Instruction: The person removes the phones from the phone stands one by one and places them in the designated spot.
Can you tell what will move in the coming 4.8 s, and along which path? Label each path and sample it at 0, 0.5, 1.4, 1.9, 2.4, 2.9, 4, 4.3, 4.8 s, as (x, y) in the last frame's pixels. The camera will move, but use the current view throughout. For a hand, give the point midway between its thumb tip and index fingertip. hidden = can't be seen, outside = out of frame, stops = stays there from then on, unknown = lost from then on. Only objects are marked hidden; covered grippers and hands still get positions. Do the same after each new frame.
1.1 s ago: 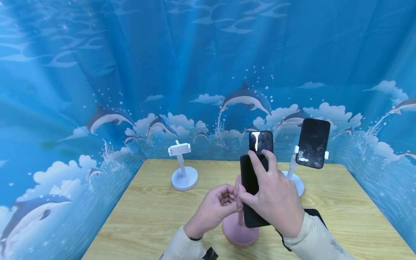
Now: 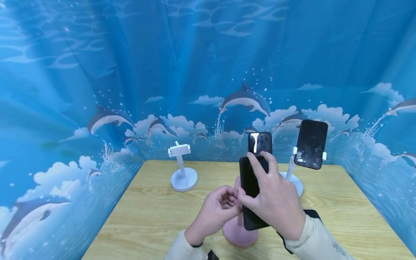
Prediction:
large black smartphone: (255, 193) (254, 194) (251, 196) (251, 196) (268, 198) (300, 199) (343, 216) (347, 226) (343, 231)
right hand: (242, 170) (242, 171) (237, 175) (239, 177) (257, 179) (289, 185) (326, 196) (328, 206) (325, 214)

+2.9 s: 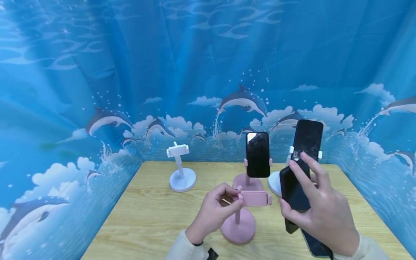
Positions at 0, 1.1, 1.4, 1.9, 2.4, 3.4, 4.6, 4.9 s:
large black smartphone: (296, 196) (339, 213) (342, 224) (339, 229) (335, 231) hidden (334, 228) (334, 228)
pink phone stand: (238, 215) (240, 215) (241, 215) (241, 215) (241, 214) (241, 214) (236, 203) (225, 189)
right hand: (285, 182) (322, 194) (324, 204) (322, 212) (319, 215) unknown

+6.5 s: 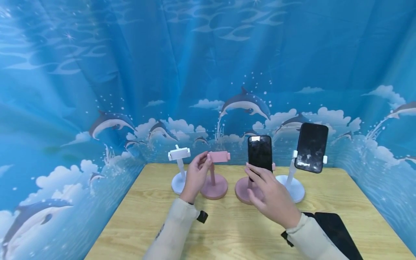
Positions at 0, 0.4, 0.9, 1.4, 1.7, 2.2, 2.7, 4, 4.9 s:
small black smartphone: (260, 158) (260, 158) (260, 158) (260, 159) (260, 160) (254, 168) (243, 181) (240, 192) (240, 192)
pink phone stand: (250, 183) (250, 183) (250, 183) (250, 182) (251, 184) (241, 195) (232, 211) (228, 222) (226, 225)
left hand: (208, 154) (209, 160) (228, 174) (231, 174) (231, 174) (231, 175) (228, 182) (227, 199) (227, 198)
right hand: (247, 179) (265, 167) (276, 162) (271, 164) (271, 165) (266, 174) (257, 187) (255, 199) (261, 186)

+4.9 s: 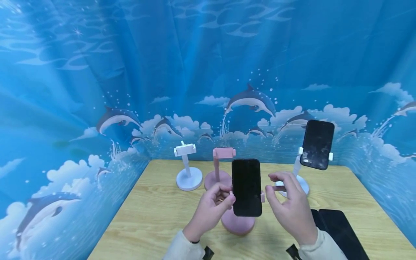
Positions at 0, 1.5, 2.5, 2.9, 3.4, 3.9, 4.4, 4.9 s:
right hand: (267, 182) (233, 167) stops

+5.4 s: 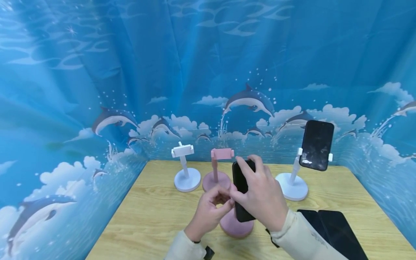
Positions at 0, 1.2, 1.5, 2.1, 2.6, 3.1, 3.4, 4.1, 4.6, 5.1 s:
small black smartphone: (247, 191) (247, 193) (248, 189) (290, 194) (338, 210) (376, 225) (380, 235) (372, 238) (368, 241) (366, 242)
right hand: (233, 172) (232, 176) (234, 174) (274, 180) (321, 194) (353, 202) (359, 214) (350, 223) (353, 224) (348, 218)

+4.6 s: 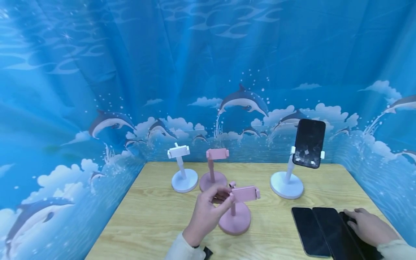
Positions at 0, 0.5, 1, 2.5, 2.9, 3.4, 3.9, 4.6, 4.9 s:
pink phone stand: (233, 209) (233, 209) (234, 209) (247, 184) (249, 181) (247, 178) stops
left hand: (234, 195) (234, 195) (233, 194) (244, 163) (246, 161) (245, 161) (232, 168) (236, 175) (241, 176)
right hand: (347, 221) (342, 215) (304, 189) (288, 185) (275, 183) (273, 191) (292, 184) (326, 155) (319, 154)

